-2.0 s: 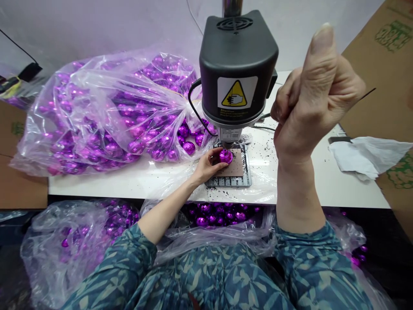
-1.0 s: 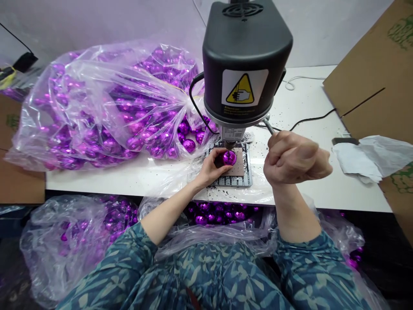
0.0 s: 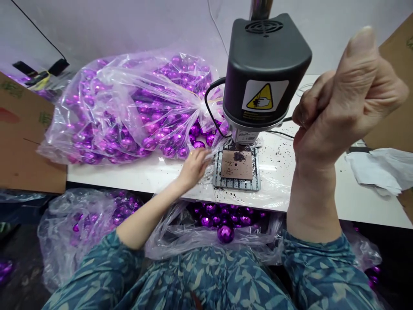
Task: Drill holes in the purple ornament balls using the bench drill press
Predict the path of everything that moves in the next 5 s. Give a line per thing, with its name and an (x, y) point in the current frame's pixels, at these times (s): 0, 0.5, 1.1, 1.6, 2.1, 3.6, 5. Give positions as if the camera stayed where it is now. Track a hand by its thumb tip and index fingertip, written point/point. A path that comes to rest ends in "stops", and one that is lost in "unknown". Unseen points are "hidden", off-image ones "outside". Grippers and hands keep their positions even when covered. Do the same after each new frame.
purple ornament ball: (199, 146) (219, 152) (233, 157) (239, 161) (238, 162) hidden hidden
metal drill press lever: (288, 119) (289, 120) (295, 123) (295, 123) (289, 130) (289, 123) (292, 127)
left hand: (209, 165)/(215, 158) (215, 149)/(215, 143) (233, 158)/(231, 151) (240, 167)/(236, 155) (240, 167)/(236, 155) (208, 148)/(211, 147) (213, 159)/(211, 151)
right hand: (373, 33)/(309, 105) (377, 33)/(313, 106) (382, 44)/(318, 112) (385, 49)/(316, 111) (341, 121)/(304, 159) (366, 65)/(310, 129) (370, 80)/(324, 135)

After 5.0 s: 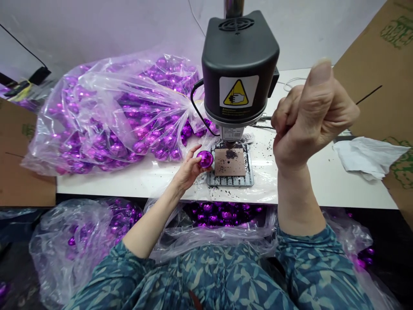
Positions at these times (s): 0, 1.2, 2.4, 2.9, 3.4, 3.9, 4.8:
purple ornament ball: (205, 159) (227, 157) (231, 159) (229, 159) hidden hidden hidden
purple ornament ball: hidden hidden hidden hidden hidden (201, 130) (225, 154)
metal drill press lever: (268, 119) (269, 119) (266, 127) (267, 120) (263, 116) (265, 117) (268, 119)
left hand: (204, 158)/(202, 150) (229, 162)/(224, 150) (234, 166)/(228, 153) (232, 167)/(225, 154) (198, 156)/(201, 154) (204, 136)/(201, 124) (228, 159)/(221, 148)
right hand: (324, 68)/(300, 125) (327, 76)/(287, 118) (289, 143)/(282, 162) (306, 94)/(284, 137) (317, 65)/(286, 123) (319, 72)/(288, 131) (322, 81)/(288, 133)

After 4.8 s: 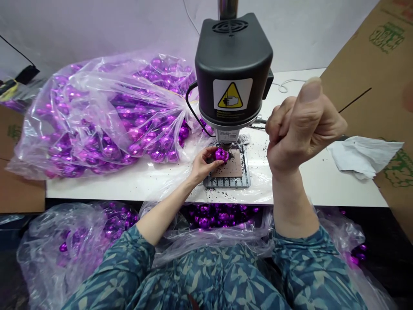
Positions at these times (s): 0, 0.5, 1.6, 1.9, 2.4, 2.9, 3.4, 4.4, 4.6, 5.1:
purple ornament ball: (221, 155) (227, 160) (225, 159) (216, 210) hidden hidden hidden hidden hidden hidden
purple ornament ball: (184, 133) (184, 133) (184, 133) (184, 133) (181, 123) (191, 142) (215, 160) (229, 159) stops
metal drill press lever: (263, 121) (263, 122) (262, 116) (260, 112) (260, 109) (261, 111) (264, 115) (264, 116) (262, 119) (261, 125)
left hand: (224, 161)/(218, 149) (231, 167)/(224, 154) (229, 166)/(220, 155) (221, 209)/(223, 198) (187, 136)/(194, 133) (196, 143)/(194, 135) (217, 161)/(216, 150) (231, 166)/(227, 153) stops
right hand: (315, 85)/(283, 136) (312, 89)/(289, 140) (303, 36)/(283, 106) (301, 18)/(283, 90) (310, 14)/(279, 96) (331, 7)/(284, 92) (314, 22)/(291, 94) (311, 41)/(291, 104) (310, 60)/(289, 120) (300, 120)/(279, 153)

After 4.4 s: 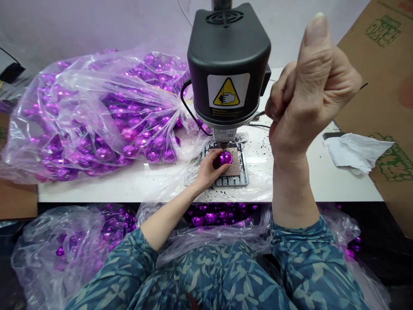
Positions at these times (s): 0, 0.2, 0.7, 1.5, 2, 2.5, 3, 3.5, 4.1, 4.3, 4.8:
purple ornament ball: (226, 158) (225, 157) (225, 157) (223, 159) (211, 219) hidden hidden hidden hidden hidden hidden
purple ornament ball: hidden hidden hidden hidden hidden hidden (195, 150) (212, 159) (221, 157) stops
metal drill press lever: (262, 114) (260, 116) (258, 122) (257, 131) (257, 116) (255, 114) (257, 116) (258, 118) stops
left hand: (229, 164)/(225, 152) (229, 163)/(224, 152) (228, 164)/(223, 152) (228, 163)/(223, 152) (223, 224)/(221, 207) (187, 143)/(188, 142) (189, 143)/(192, 141) (215, 166)/(213, 152) (224, 165)/(219, 151) stops
right hand: (314, 28)/(290, 100) (312, 50)/(288, 117) (300, 117)/(278, 151) (278, 152)/(268, 164) (310, 50)/(283, 121) (313, 51)/(278, 122) (318, 61)/(279, 127) (317, 63)/(282, 128) (317, 70)/(284, 128) (317, 69)/(285, 127) (315, 73)/(275, 122)

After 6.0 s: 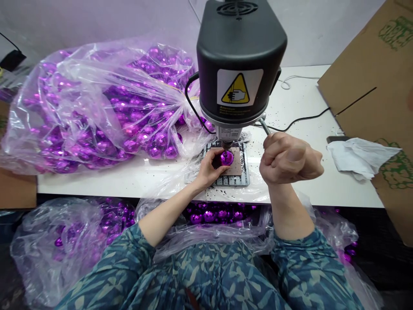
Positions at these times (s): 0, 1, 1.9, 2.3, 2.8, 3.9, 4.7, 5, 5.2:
purple ornament ball: (226, 158) (218, 211) hidden hidden hidden hidden hidden hidden hidden
purple ornament ball: hidden hidden (187, 136) (208, 148) (216, 152) (226, 158) stops
metal drill press lever: (265, 127) (268, 105) (268, 100) (268, 105) (270, 108) (270, 110) (265, 125) (264, 128) (264, 130)
left hand: (230, 166)/(224, 151) (223, 217)/(227, 199) (184, 130)/(190, 126) (206, 145)/(205, 138) (219, 155)/(210, 146) (230, 167)/(223, 152) stops

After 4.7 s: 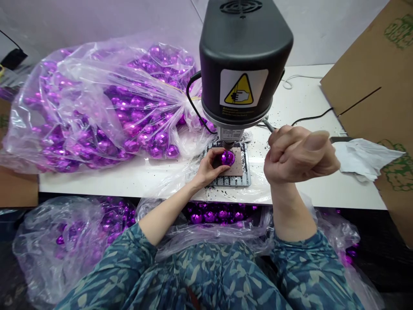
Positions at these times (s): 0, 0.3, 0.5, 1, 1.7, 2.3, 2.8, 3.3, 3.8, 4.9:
purple ornament ball: (228, 158) (228, 158) (228, 158) (216, 186) hidden hidden hidden hidden hidden hidden
purple ornament ball: hidden hidden hidden hidden hidden hidden (204, 115) (196, 138) (208, 156) (227, 160)
metal drill press lever: (268, 126) (267, 129) (267, 131) (271, 117) (266, 117) (268, 116) (269, 115) (268, 118) (271, 121) (286, 122)
left hand: (231, 167)/(224, 153) (231, 166)/(224, 153) (231, 166)/(224, 153) (221, 194)/(219, 182) (189, 143)/(198, 140) (203, 126)/(203, 109) (203, 124)/(201, 103) (193, 134)/(192, 132) (211, 158)/(208, 148) (232, 168)/(224, 152)
right hand: (311, 138)/(283, 157) (294, 152)/(286, 164) (282, 162)/(276, 170) (344, 38)/(302, 122) (337, 43)/(308, 123) (334, 54)/(306, 129) (324, 66)/(301, 134) (334, 72)/(303, 138) (338, 79)/(299, 139) (338, 86)/(295, 141)

